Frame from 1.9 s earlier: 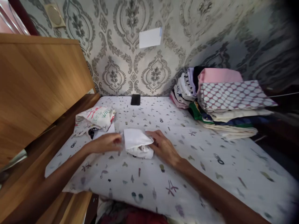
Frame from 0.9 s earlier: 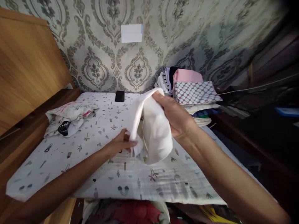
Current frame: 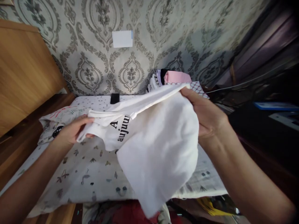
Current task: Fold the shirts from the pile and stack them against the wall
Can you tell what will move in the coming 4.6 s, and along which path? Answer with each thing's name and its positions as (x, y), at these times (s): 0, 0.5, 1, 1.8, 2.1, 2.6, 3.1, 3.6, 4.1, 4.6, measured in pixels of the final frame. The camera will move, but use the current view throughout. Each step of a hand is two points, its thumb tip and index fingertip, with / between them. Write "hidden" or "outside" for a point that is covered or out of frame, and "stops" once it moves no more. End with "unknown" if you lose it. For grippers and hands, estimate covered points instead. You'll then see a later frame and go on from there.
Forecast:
white tank top with black lettering: (152, 137) (139, 149) (138, 137) (134, 125) (135, 132) (137, 136) (137, 134) (139, 134) (141, 138) (140, 137)
left hand: (94, 117)/(95, 117) (108, 129)/(108, 123) (104, 116)/(104, 117) (97, 121)/(95, 122) (97, 124)/(95, 124) (105, 111)/(104, 111) (104, 112)/(103, 109) (123, 107)/(119, 107) (119, 119)/(116, 120) (116, 128)/(115, 125)
right hand: (170, 95)/(164, 104) (153, 127)/(154, 125) (159, 121)/(164, 121) (152, 143)/(148, 147) (154, 142)/(152, 145) (153, 116)/(152, 115) (155, 114)/(154, 111) (145, 111)/(142, 115) (140, 117)/(140, 118) (138, 118)/(140, 116)

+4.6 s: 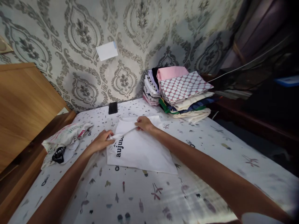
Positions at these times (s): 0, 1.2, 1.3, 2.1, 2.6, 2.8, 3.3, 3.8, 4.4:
white tank top with black lettering: (140, 146) (145, 146) (146, 145) (150, 143) (145, 143) (145, 144) (145, 146) (145, 149) (144, 145)
left hand: (114, 140)/(113, 137) (134, 148)/(136, 149) (134, 145)/(137, 147) (150, 142)/(150, 142) (127, 119)/(128, 118) (125, 119)/(127, 115) (130, 127)/(132, 126) (129, 128)/(131, 127) (134, 158)/(139, 150)
right hand: (136, 125)/(137, 123) (140, 122)/(138, 119) (141, 120)/(139, 118) (156, 119)/(154, 116) (157, 119)/(154, 114) (158, 121)/(154, 116) (148, 119)/(145, 118) (132, 118)/(132, 117) (138, 124)/(136, 120)

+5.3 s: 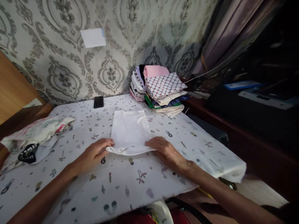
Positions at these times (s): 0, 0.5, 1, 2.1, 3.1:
white tank top with black lettering: (131, 132) (130, 124) (131, 123) (128, 123) (135, 111)
left hand: (109, 147)/(112, 149) (116, 124)/(114, 125) (117, 132)/(115, 127) (111, 120)/(112, 121) (133, 118)/(133, 115)
right hand: (152, 147)/(144, 146) (146, 124)/(145, 121) (146, 132)/(144, 127) (144, 116)/(145, 116) (131, 97)/(130, 99)

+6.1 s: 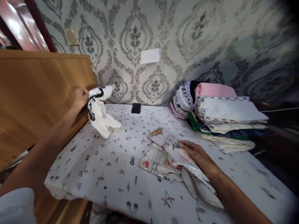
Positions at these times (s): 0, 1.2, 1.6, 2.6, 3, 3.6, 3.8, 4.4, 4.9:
white shirt with colorful doodles: (175, 163) (148, 151) (145, 145) (158, 134) (157, 143) (156, 156) (155, 153) (148, 153) (146, 149)
white garment with black trim: (100, 111) (103, 115) stops
left hand: (89, 95)/(90, 96) (116, 128)/(115, 129) unknown
right hand: (175, 145)/(175, 147) (166, 201)/(168, 180) (218, 170)/(215, 175) (224, 168)/(219, 172) (208, 185)/(208, 187) (213, 220)/outside (183, 173)/(179, 172) (171, 122)/(168, 123) (159, 111)/(160, 111)

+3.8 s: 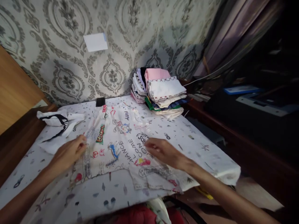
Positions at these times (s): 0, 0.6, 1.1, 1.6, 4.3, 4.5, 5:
left hand: (89, 146)/(87, 144) (93, 112)/(96, 111) (97, 109)/(98, 109) (92, 110)/(93, 111) (97, 119)/(98, 117) (91, 111)/(92, 110) (87, 110)/(87, 111)
right hand: (145, 149)/(142, 150) (132, 109)/(131, 110) (122, 102)/(123, 101) (131, 117)/(128, 119) (144, 115)/(146, 112) (130, 111)/(128, 108) (128, 104)/(128, 102)

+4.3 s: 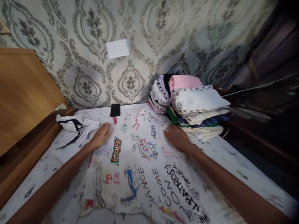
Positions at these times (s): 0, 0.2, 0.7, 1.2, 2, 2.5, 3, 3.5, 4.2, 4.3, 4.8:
white shirt with colorful doodles: (135, 162) (134, 160) (133, 159) (135, 159) (133, 157) (134, 157) (131, 159) (130, 158) (132, 160) (128, 163) (131, 163)
left hand: (110, 130)/(112, 126) (105, 119)/(106, 117) (101, 117)/(101, 118) (103, 136)/(98, 139) (92, 124)/(91, 121) (103, 123)/(100, 122) (96, 126)/(93, 125) (102, 137)/(95, 141) (92, 144)/(89, 141) (92, 143)/(90, 139) (106, 132)/(102, 127)
right hand: (165, 130)/(167, 125) (148, 123)/(146, 118) (145, 114)/(144, 111) (113, 129)/(111, 128) (101, 138)/(98, 135) (105, 136)/(101, 135) (104, 138)/(97, 136) (92, 163)/(94, 159) (76, 214)/(76, 215) (80, 211)/(76, 213) (91, 211)/(85, 197)

